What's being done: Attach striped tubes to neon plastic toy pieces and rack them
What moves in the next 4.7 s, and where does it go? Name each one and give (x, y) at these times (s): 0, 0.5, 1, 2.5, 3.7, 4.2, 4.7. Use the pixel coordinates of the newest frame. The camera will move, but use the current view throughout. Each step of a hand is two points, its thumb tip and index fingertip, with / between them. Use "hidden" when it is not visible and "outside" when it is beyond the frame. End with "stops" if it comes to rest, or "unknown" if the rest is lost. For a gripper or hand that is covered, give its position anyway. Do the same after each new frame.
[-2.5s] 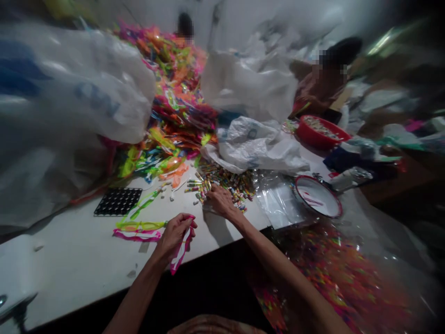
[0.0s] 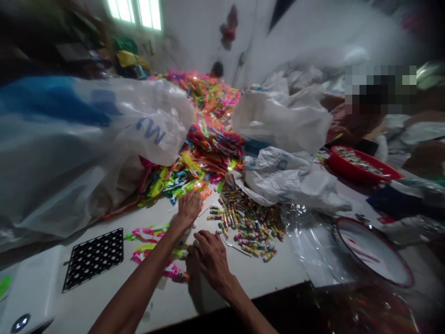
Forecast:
orange toy glasses: (200, 194) (184, 196) (200, 221) (138, 261) (139, 252) stops
orange toy glasses: hidden hidden hidden (199, 227) (189, 274) (185, 293) (193, 287)
striped candy tube: hidden (215, 209) (222, 220) (181, 248) hidden hidden (186, 249)
striped candy tube: hidden hidden hidden hidden (220, 228) (224, 258) (220, 274)
striped candy tube: hidden hidden hidden hidden (231, 227) (241, 250) (233, 269)
left hand: (199, 200)/(199, 195) (196, 195)/(197, 196) (208, 219)/(206, 212) (180, 249)/(173, 258) (215, 241)/(213, 248) (216, 265)/(218, 270) (220, 277)/(210, 289)
right hand: (195, 248)/(191, 238) (216, 219)/(213, 218) (224, 217)/(226, 217) (210, 232)/(209, 225) (223, 234)/(219, 236) (231, 260)/(223, 257) (223, 280)/(220, 279)

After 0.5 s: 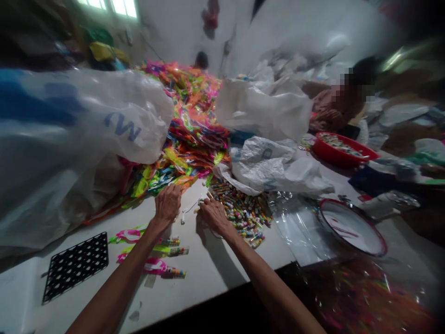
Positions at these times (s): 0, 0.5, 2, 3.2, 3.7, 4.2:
orange toy glasses: (170, 193) (187, 216) (120, 264) (119, 254) stops
orange toy glasses: hidden hidden (185, 223) (172, 270) (168, 289) (179, 282)
striped candy tube: (203, 203) (206, 213) (166, 245) hidden hidden (172, 246)
striped candy tube: hidden hidden hidden (206, 221) (209, 250) (207, 266)
striped candy tube: hidden hidden hidden (216, 219) (225, 241) (218, 259)
left hand: (181, 191)/(183, 192) (193, 214)/(193, 207) (166, 247)/(159, 256) (199, 235)/(199, 242) (201, 258)/(203, 263) (205, 269)/(197, 282)
right hand: (205, 212)/(201, 212) (209, 210)/(211, 210) (196, 227)/(196, 219) (207, 227)/(204, 229) (214, 252)/(208, 249) (208, 271)/(206, 271)

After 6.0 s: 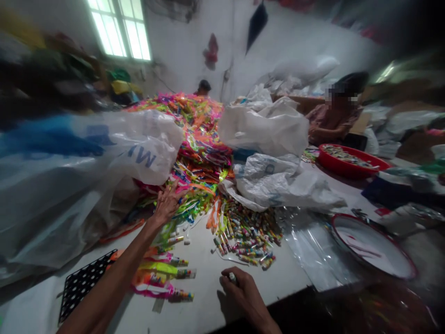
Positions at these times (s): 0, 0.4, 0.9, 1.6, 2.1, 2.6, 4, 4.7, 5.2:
blue toy glasses: (181, 206) (182, 236) (184, 295) (195, 316) (192, 333) outside (131, 284) (111, 297) (111, 297)
blue toy glasses: hidden hidden hidden hidden hidden hidden (176, 242) (165, 263) (183, 310)
striped candy tube: (232, 276) (230, 276) (225, 263) (223, 301) (221, 319) (212, 306) hidden hidden hidden
striped candy tube: hidden hidden hidden hidden hidden hidden (217, 242) (214, 245) (216, 283)
left hand: (182, 197)/(186, 191) (179, 202)/(186, 197) (205, 245)/(200, 247) (221, 310)/(221, 313) (221, 319)/(217, 332) (207, 301)/(210, 333) (166, 270)/(159, 273) (206, 247)/(207, 248) (215, 290)/(215, 294)
right hand: (222, 276)/(220, 277) (221, 279)/(220, 274) (228, 270)/(220, 261) (227, 300)/(221, 295) (221, 315)/(217, 315) (218, 302)/(213, 300) (214, 250)/(214, 247) (218, 247)/(214, 243) (220, 281)/(216, 273)

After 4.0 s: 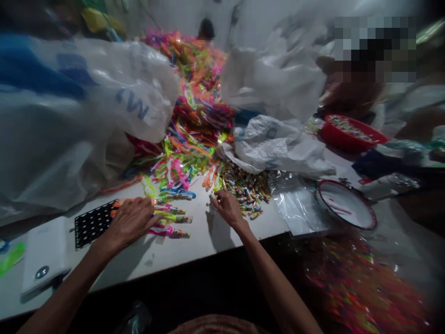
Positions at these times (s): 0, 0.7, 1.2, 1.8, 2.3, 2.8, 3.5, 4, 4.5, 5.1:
blue toy glasses: (136, 224) (116, 233) stops
blue toy glasses: (175, 194) (165, 206) (183, 239) (179, 243) (127, 225) (124, 236) (119, 251) stops
pink toy glasses: hidden hidden hidden (171, 172) (171, 172) (170, 170) (188, 232) (190, 229) (169, 224) (143, 218)
orange toy glasses: hidden hidden hidden hidden hidden hidden hidden hidden (116, 185) (137, 171)
striped candy tube: (213, 197) (211, 195) (211, 223) (208, 230) (161, 206) hidden hidden hidden hidden hidden
left hand: (166, 215)/(161, 217) (203, 197)/(204, 199) (210, 228)/(210, 232) (208, 231)/(205, 239) (163, 210)/(159, 211) (173, 160)/(171, 160) (208, 216)/(211, 218) (211, 215)/(206, 228) unknown
right hand: (210, 202)/(210, 200) (215, 196)/(210, 194) (215, 221)/(211, 217) (213, 229)/(209, 225) (218, 200)/(216, 199) unknown

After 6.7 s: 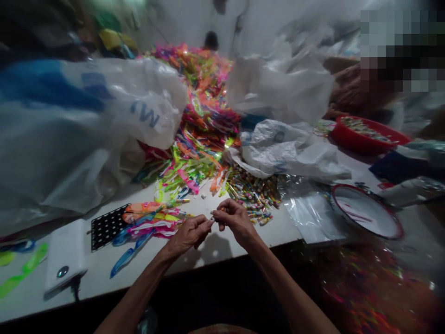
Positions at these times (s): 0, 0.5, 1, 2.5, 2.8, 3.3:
orange toy glasses: (193, 238) (166, 237) (138, 213) stops
neon yellow toy glasses: hidden (160, 187) (161, 187) (178, 258) stops
striped candy tube: (213, 219) (193, 228) hidden hidden hidden hidden
striped candy tube: hidden hidden (243, 211) (218, 234) (218, 236) (213, 241)
left hand: (212, 221)/(208, 233) (186, 229)/(180, 238) (167, 182)/(158, 186) (209, 238)/(208, 248) (207, 241)/(207, 250) (204, 246)/(205, 256)
right hand: (214, 212)/(220, 212) (207, 218)/(207, 214) (247, 215)/(242, 212) (217, 239)/(212, 236) (217, 242)/(213, 238) (214, 247)/(210, 243)

